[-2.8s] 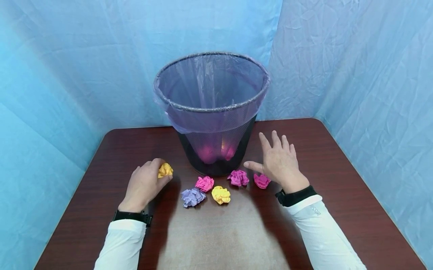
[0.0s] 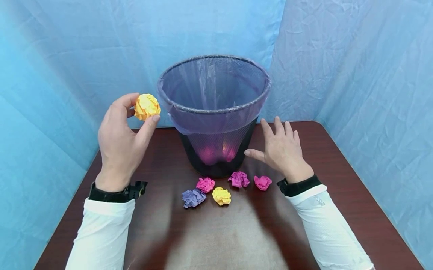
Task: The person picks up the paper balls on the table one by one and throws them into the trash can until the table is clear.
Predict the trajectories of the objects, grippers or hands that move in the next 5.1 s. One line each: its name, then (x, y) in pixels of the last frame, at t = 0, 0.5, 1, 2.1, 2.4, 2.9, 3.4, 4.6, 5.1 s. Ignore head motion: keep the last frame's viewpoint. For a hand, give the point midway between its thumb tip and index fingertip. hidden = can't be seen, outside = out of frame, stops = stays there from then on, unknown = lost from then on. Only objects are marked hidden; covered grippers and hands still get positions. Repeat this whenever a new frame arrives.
orange-yellow paper ball: (147, 106) (154, 96) (166, 89) (176, 87) (180, 86) (181, 88) (182, 89) (185, 92) (188, 96)
left hand: (150, 107) (157, 95) (169, 88) (180, 86) (183, 84) (184, 84) (183, 85) (186, 89) (189, 91)

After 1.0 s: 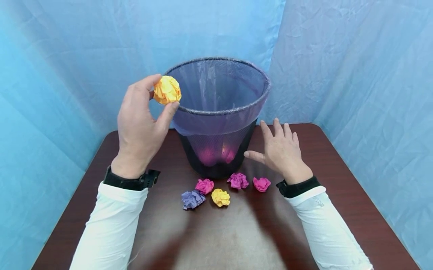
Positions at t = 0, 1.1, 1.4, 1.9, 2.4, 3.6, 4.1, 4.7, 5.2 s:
orange-yellow paper ball: (167, 90) (177, 88) (181, 88) (182, 89) (183, 91) (185, 93) (189, 97) (210, 156) (210, 156)
left hand: (170, 89) (181, 87) (184, 86) (185, 86) (184, 87) (187, 90) (190, 93) unknown

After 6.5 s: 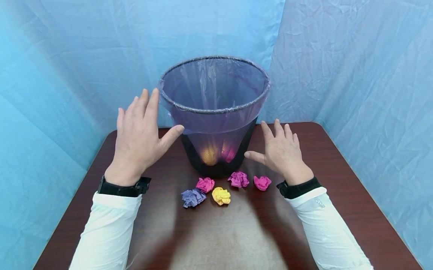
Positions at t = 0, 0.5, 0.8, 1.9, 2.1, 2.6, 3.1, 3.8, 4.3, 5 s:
left hand: (171, 108) (170, 119) (171, 126) (175, 143) (176, 146) (178, 152) unknown

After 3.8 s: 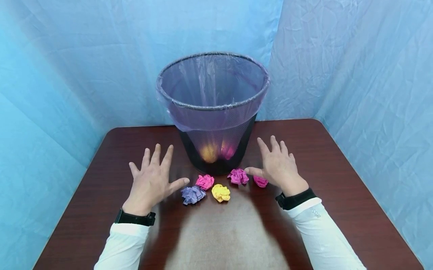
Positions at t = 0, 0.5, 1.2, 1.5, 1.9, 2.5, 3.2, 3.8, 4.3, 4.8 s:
pink paper ball: (261, 181) (261, 181) (261, 181) (261, 181) (261, 181) (258, 178) (258, 178) (258, 176) (258, 171) (260, 164)
right hand: (254, 154) (253, 162) (252, 173) (252, 176) (255, 179) (256, 179) (257, 179) (257, 177) (258, 172) (259, 166)

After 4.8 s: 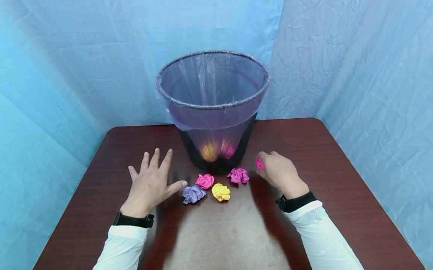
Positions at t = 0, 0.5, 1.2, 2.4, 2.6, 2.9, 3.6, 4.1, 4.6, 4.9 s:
pink paper ball: (260, 164) (262, 156) (265, 147) (271, 128) (272, 125) (275, 120) (281, 104) (285, 89) (282, 72) (273, 64)
right hand: (260, 166) (261, 159) (265, 148) (271, 129) (272, 127) (274, 121) (280, 105) (282, 90) (280, 73) (270, 63)

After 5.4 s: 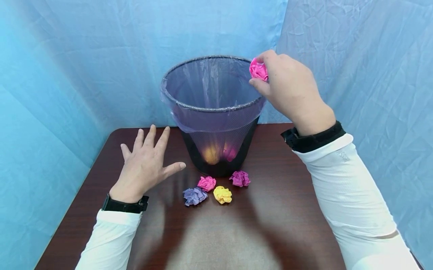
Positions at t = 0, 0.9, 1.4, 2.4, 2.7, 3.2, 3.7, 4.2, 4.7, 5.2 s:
pink paper ball: (259, 70) (254, 80) (255, 80) (232, 146) stops
right hand: (255, 72) (251, 84) (251, 84) (250, 83) (251, 82) (253, 82) (259, 89) (262, 97) (261, 108) (261, 119)

